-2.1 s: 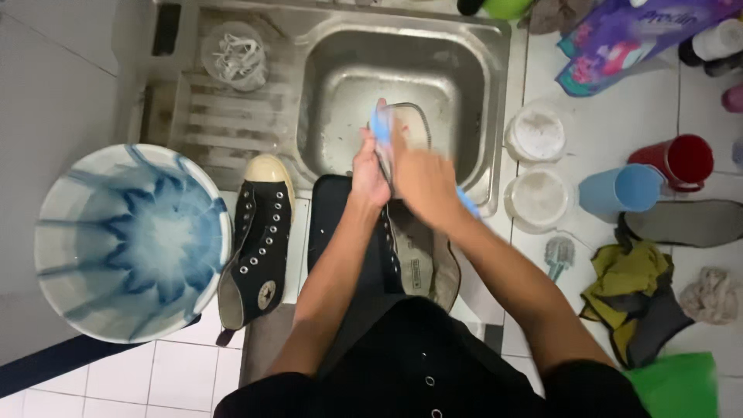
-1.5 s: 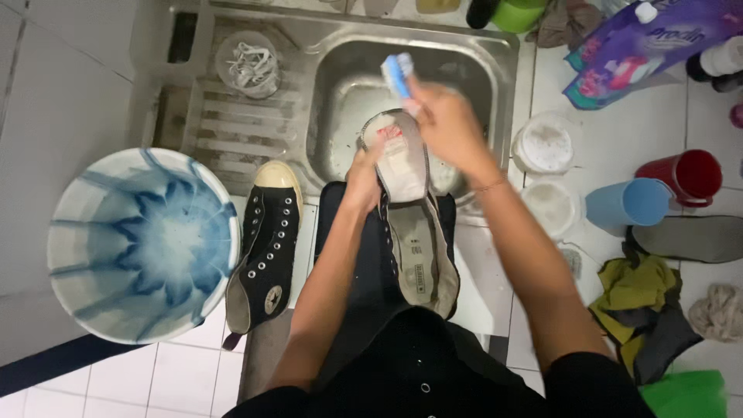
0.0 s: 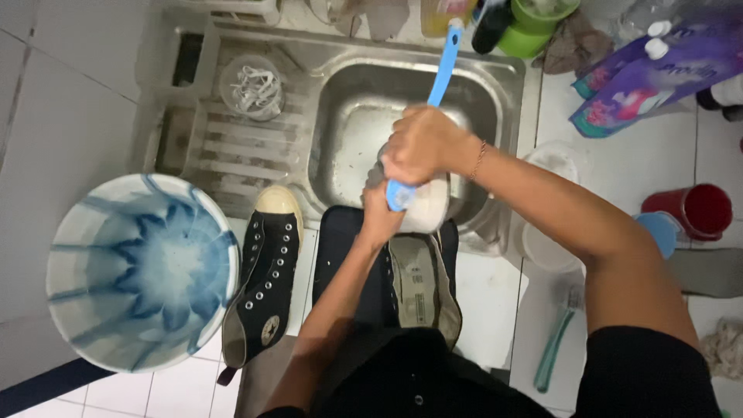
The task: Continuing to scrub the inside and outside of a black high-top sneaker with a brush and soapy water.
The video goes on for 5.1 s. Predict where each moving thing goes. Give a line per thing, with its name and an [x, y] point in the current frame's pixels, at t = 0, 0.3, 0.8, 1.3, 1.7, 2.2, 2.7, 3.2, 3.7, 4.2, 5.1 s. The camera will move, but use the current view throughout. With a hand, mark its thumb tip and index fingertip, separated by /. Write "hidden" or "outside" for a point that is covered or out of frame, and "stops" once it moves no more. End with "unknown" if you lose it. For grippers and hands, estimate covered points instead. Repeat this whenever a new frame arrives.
blue long-handled scrub brush: [427, 121] [443, 101] [446, 98] [495, 101] [483, 126] [447, 144] [471, 146] [501, 144] [474, 243] [437, 241] [430, 201]
left hand: [405, 189]/[401, 189] [437, 196]/[413, 181] [440, 197]/[414, 180] [405, 179]/[403, 170] [404, 193]/[409, 180] [401, 195]/[406, 183] [385, 161]/[403, 141] [372, 157]/[401, 149] [375, 150]/[416, 149] [355, 158]/[397, 156] [362, 165]/[395, 159]
right hand: [385, 147]/[416, 157] [390, 142]/[420, 150] [394, 137]/[421, 149] [452, 103]/[468, 126] [433, 134]/[448, 149] [410, 147]/[427, 161] [427, 149]/[440, 161] [452, 147]/[462, 169] [442, 232]/[441, 202] [406, 240]/[399, 199] [393, 193]/[395, 165]

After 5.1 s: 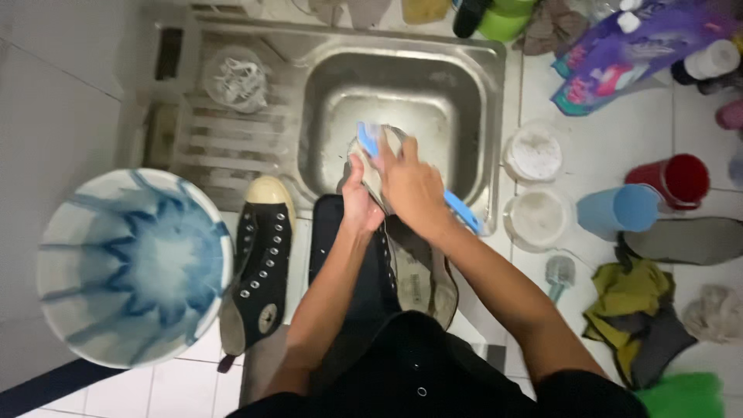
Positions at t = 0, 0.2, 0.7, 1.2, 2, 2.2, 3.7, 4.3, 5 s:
black high-top sneaker: [406, 235] [404, 232] [407, 235] [403, 228] [415, 245] [412, 248] [416, 243] [395, 221] [376, 211]
blue long-handled scrub brush: [418, 180] [433, 196] [430, 162] [495, 203] [480, 289] [474, 290] [624, 187] [576, 160] [440, 243]
left hand: [349, 149]/[382, 141] [344, 145]/[379, 136] [350, 152]/[383, 145] [361, 148]/[375, 143] [412, 299]/[415, 292] [411, 300]/[412, 298] [446, 279]/[445, 258] [394, 208]/[396, 209] [363, 184]/[368, 179]
right hand: [381, 175]/[381, 146] [398, 188]/[393, 160] [390, 154]/[393, 125] [486, 202]/[487, 182] [450, 293]/[460, 289] [439, 297]/[458, 288] [579, 146]/[582, 131] [537, 162]/[537, 149] [402, 253]/[398, 236]

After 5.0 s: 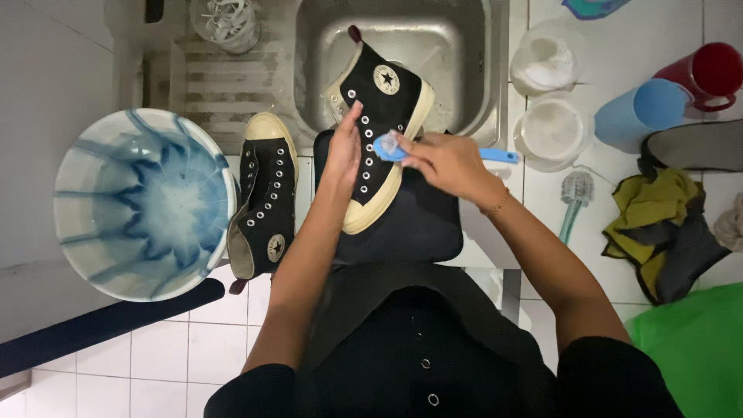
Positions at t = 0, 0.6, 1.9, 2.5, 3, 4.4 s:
black high-top sneaker: [378, 134] [381, 135] [387, 138] [411, 136] [409, 151] [413, 150]
blue long-handled scrub brush: [445, 150] [440, 119] [469, 138] [468, 160] [522, 135] [443, 188]
left hand: [362, 100]/[369, 102] [362, 103]/[389, 106] [376, 103]/[400, 116] [393, 119]/[405, 127] [395, 137]/[402, 131] [408, 131]/[419, 131]
right hand: [405, 163]/[401, 149] [391, 166]/[392, 161] [406, 158]/[427, 173] [425, 170]/[439, 190] [470, 118]/[474, 150] [417, 176]/[428, 152]

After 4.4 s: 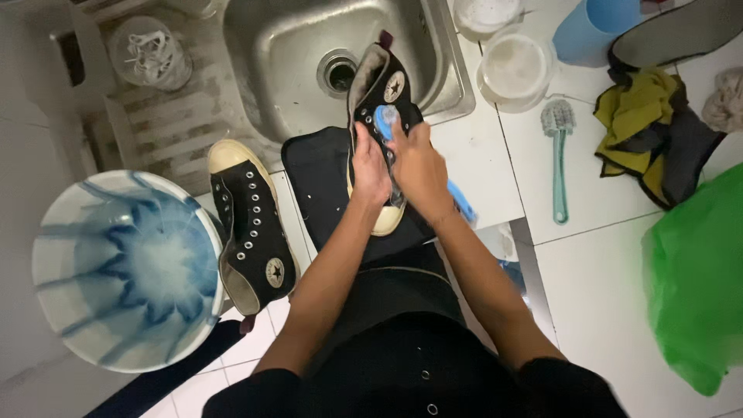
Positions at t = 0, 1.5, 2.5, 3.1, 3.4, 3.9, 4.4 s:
black high-top sneaker: [382, 137] [356, 142] [347, 129] [348, 126] [351, 134] [361, 131] [366, 132]
blue long-handled scrub brush: [424, 165] [416, 161] [515, 31] [410, 98] [396, 123] [398, 121] [416, 130]
left hand: [370, 120]/[382, 116] [346, 128]/[369, 128] [333, 105]/[340, 109] [293, 85]/[322, 77] [302, 97]/[324, 90] [324, 97]/[346, 80] [342, 99]/[346, 79]
right hand: [394, 161]/[397, 134] [383, 157]/[390, 137] [469, 16]/[480, 34] [384, 96]/[389, 95] [354, 126]/[329, 97] [370, 135]/[356, 116] [385, 133]/[371, 101]

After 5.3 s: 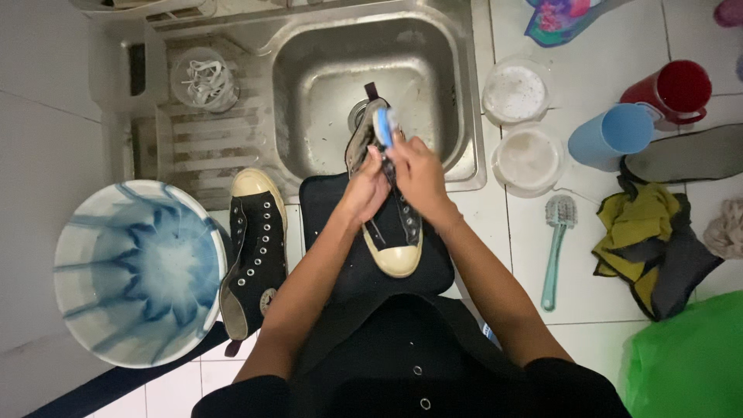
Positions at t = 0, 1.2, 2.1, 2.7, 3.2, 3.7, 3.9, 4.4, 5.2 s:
black high-top sneaker: [388, 189] [374, 189] [372, 193] [369, 192] [370, 192] [387, 202] [374, 193] [361, 191] [363, 197]
blue long-handled scrub brush: [409, 170] [398, 186] [388, 144] [416, 208] [444, 207] [571, 117] [550, 121] [399, 203] [416, 152]
left hand: [371, 143]/[392, 132] [348, 141]/[341, 115] [347, 148]/[357, 130] [339, 143]/[346, 129] [351, 147]/[359, 145] [386, 167]/[388, 173] [362, 161]/[385, 162] [334, 154]/[359, 156] [340, 158]/[362, 154]
right hand: [392, 160]/[390, 136] [379, 176]/[380, 151] [365, 128]/[374, 103] [381, 194]/[383, 165] [410, 191]/[406, 180] [533, 99]/[535, 98] [518, 102]/[532, 109] [365, 191]/[364, 163] [395, 142]/[394, 130]

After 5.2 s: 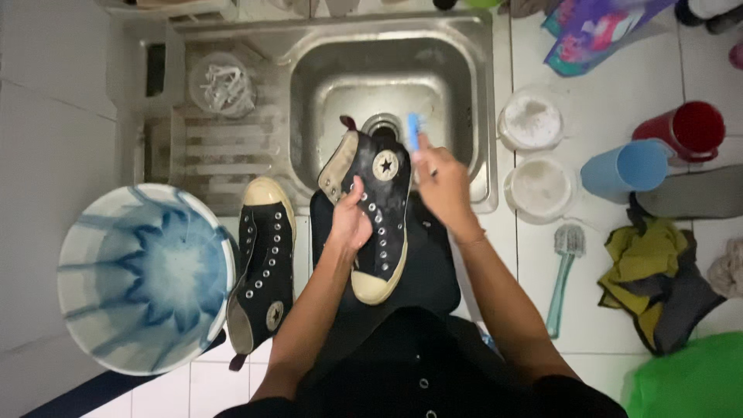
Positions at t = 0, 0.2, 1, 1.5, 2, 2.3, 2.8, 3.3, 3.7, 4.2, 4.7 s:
black high-top sneaker: [376, 212] [372, 209] [363, 211] [364, 212] [365, 209] [360, 208] [364, 212] [357, 207] [358, 207] [364, 208] [354, 208]
blue long-handled scrub brush: [434, 174] [447, 149] [428, 113] [433, 123] [422, 117] [428, 108] [417, 103] [409, 143] [417, 131] [404, 142] [439, 118]
left hand: [356, 173]/[378, 169] [349, 169]/[369, 165] [336, 180]/[358, 174] [343, 176]/[358, 169] [341, 175]/[358, 170] [336, 175]/[354, 169] [336, 175]/[356, 169] [331, 167]/[355, 160] [323, 166]/[353, 160] [321, 166]/[357, 164] [304, 166]/[340, 162]
right hand: [414, 162]/[414, 150] [435, 113]/[424, 158] [373, 129]/[393, 143] [376, 128]/[394, 148] [364, 138]/[386, 152] [370, 136]/[393, 148] [367, 120]/[389, 138] [363, 150]/[379, 164] [367, 153]/[384, 165] [355, 168]/[374, 176] [392, 111]/[405, 132]

